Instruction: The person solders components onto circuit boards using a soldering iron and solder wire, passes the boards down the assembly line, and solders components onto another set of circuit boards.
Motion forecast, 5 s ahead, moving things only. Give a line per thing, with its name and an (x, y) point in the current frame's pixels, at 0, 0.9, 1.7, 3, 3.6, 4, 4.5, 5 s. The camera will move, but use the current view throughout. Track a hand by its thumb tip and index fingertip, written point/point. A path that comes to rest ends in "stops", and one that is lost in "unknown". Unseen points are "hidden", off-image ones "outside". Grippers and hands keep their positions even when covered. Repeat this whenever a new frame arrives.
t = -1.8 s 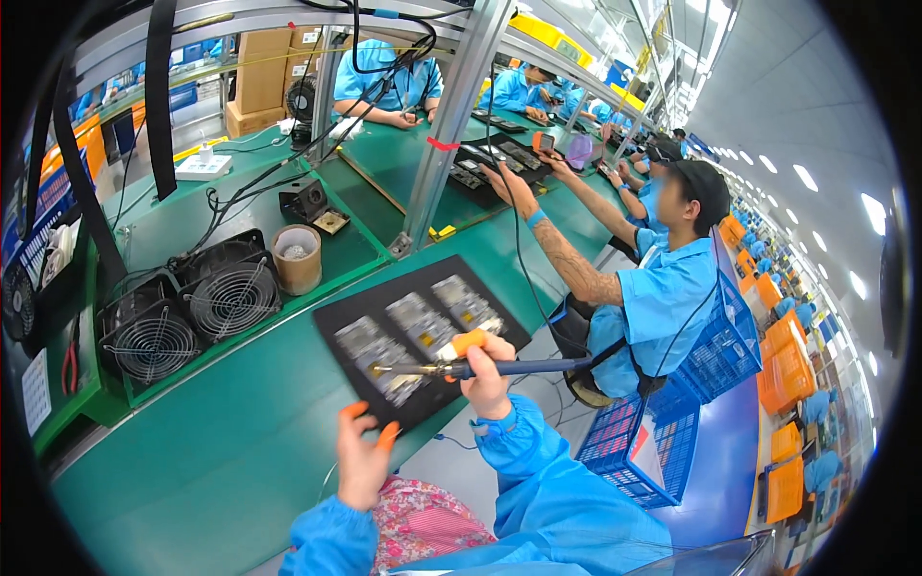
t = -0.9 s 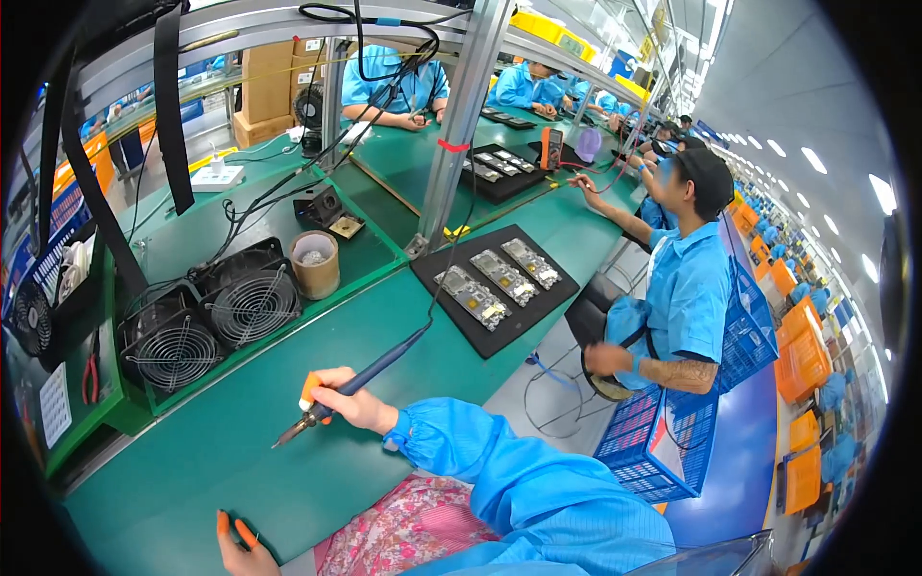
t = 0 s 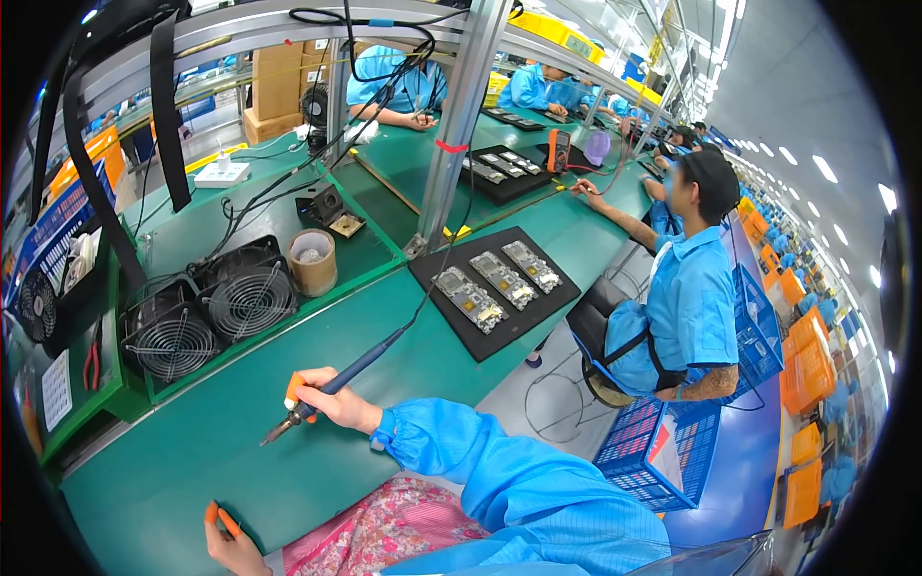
left hand: (222, 515)/(216, 509) (235, 525)/(224, 518) (259, 494)/(255, 482) (188, 570)/(179, 574) unknown

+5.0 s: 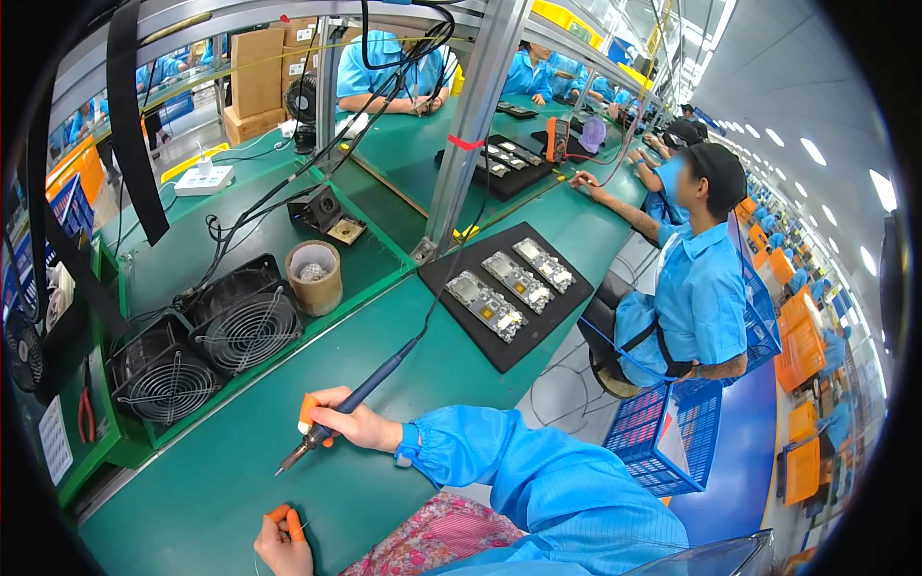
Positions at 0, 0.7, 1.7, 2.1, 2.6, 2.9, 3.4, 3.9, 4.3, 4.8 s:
blue soldering iron: (337, 413) (340, 415) (348, 411) (364, 395) (354, 399) (360, 399) (387, 397) (401, 421) (343, 485) (333, 488)
thin solder wire: (256, 563) (257, 566) (315, 521) (303, 555) outside outside outside (255, 571) (257, 538) (290, 547)
black tray with three circuit boards: hidden (160, 575) (160, 575) (160, 575) (167, 567) (184, 551) (257, 499) (295, 459) stops
left hand: (292, 516)/(286, 512) (297, 517)/(291, 513) (305, 511)/(300, 511) (283, 543)/(274, 538) unknown
right hand: (308, 414)/(310, 430) (315, 411)/(314, 428) (331, 398)/(322, 412) (345, 378)/(344, 396) (336, 379)/(336, 398) (342, 380)/(339, 400) (372, 377)/(366, 394) (381, 404)/(376, 416) (317, 484)/(316, 480) (313, 484)/(307, 482)

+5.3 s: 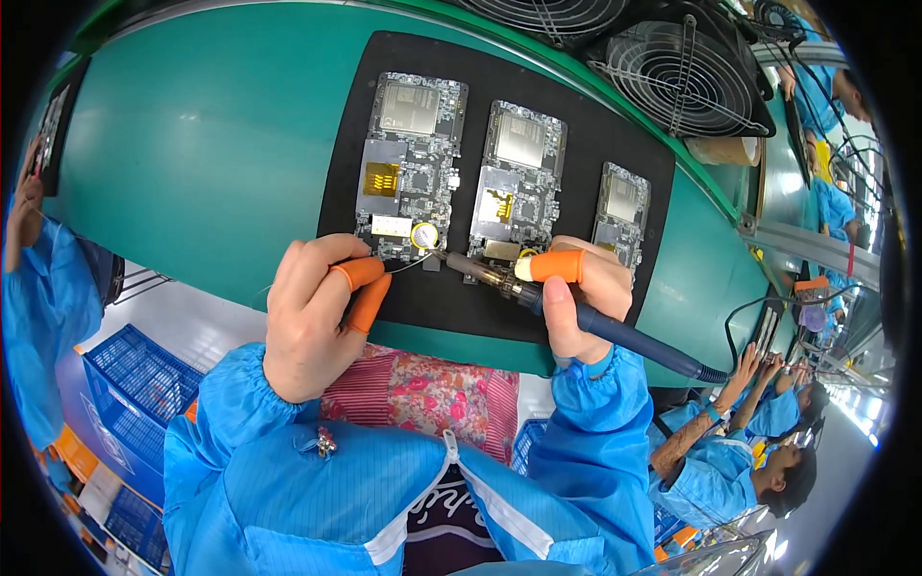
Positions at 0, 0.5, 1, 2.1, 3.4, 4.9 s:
blue soldering iron: (571, 310) (565, 308) (571, 314) (567, 312) (554, 315) (632, 334)
thin solder wire: (402, 269) (415, 259) (378, 270) (388, 278) (410, 257) (491, 285)
left hand: (374, 281)/(371, 269) (393, 274)/(389, 261) (374, 276)/(366, 249) (357, 293)/(354, 278) (379, 271)/(378, 262) (466, 294)/(467, 284)
right hand: (543, 279)/(536, 266) (540, 281)/(534, 265) (548, 285)/(543, 269) (552, 285)/(544, 268) (529, 285)/(528, 273) (618, 307)/(614, 295)

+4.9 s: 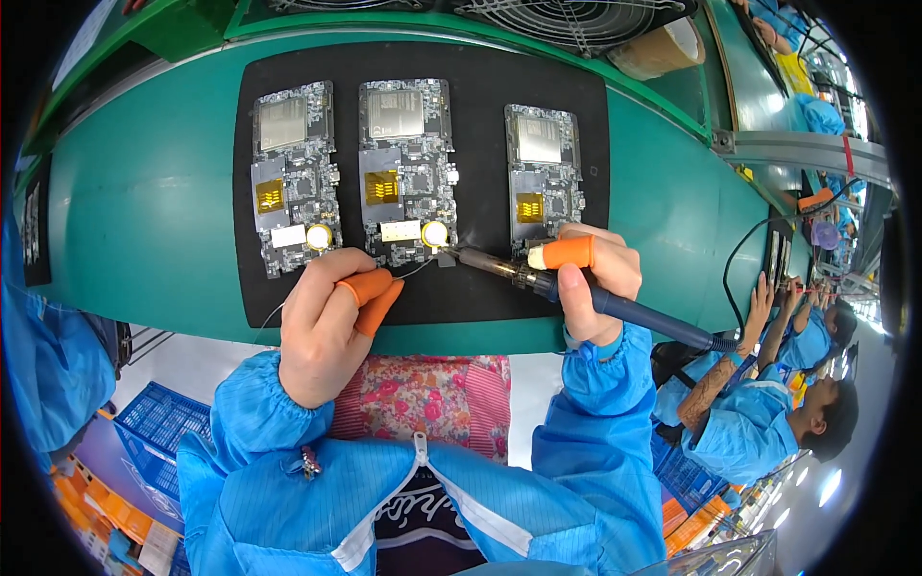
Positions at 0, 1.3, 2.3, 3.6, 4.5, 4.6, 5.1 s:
blue soldering iron: (583, 295) (580, 298) (585, 302) (617, 311) (604, 317) stops
thin solder wire: (408, 274) (401, 272) (406, 266) (430, 299) (440, 283) stops
left hand: (388, 288)/(376, 278) (375, 287)/(370, 274) (379, 284)/(377, 273) (402, 309)/(396, 298) (414, 297)/(412, 289) stops
right hand: (559, 267)/(551, 254) (555, 273)/(546, 258) (562, 277)/(553, 261) (612, 282)/(590, 265) (582, 290)/(570, 278) stops

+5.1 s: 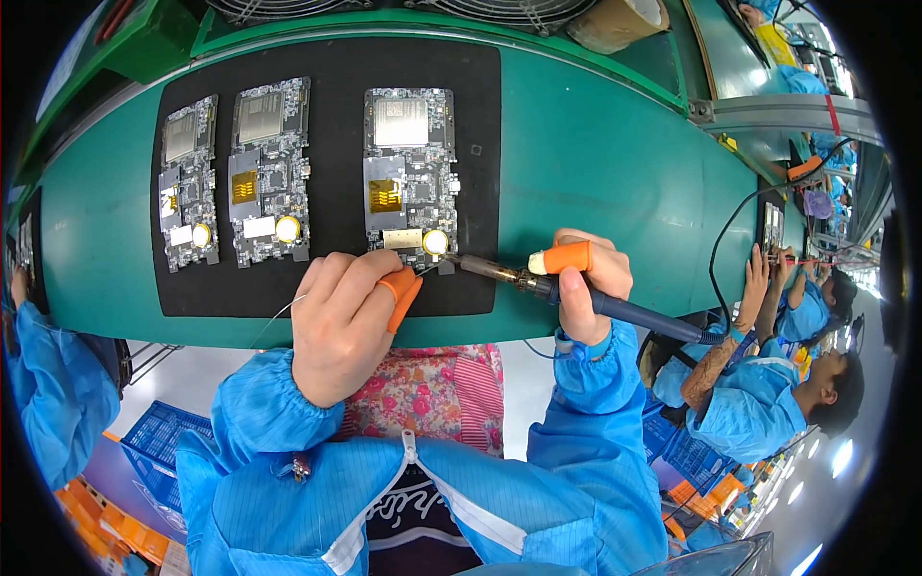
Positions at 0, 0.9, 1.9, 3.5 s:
blue soldering iron: (585, 298) (594, 298) (577, 299) (602, 285)
thin solder wire: (424, 272) (402, 282) (420, 270) hidden
left hand: (396, 287)/(393, 279) (375, 303)/(371, 287) (394, 283)/(395, 271) (165, 289)/(156, 263)
right hand: (558, 271)/(548, 263) (571, 277)/(556, 263) (548, 275)/(538, 262) (593, 254)/(569, 248)

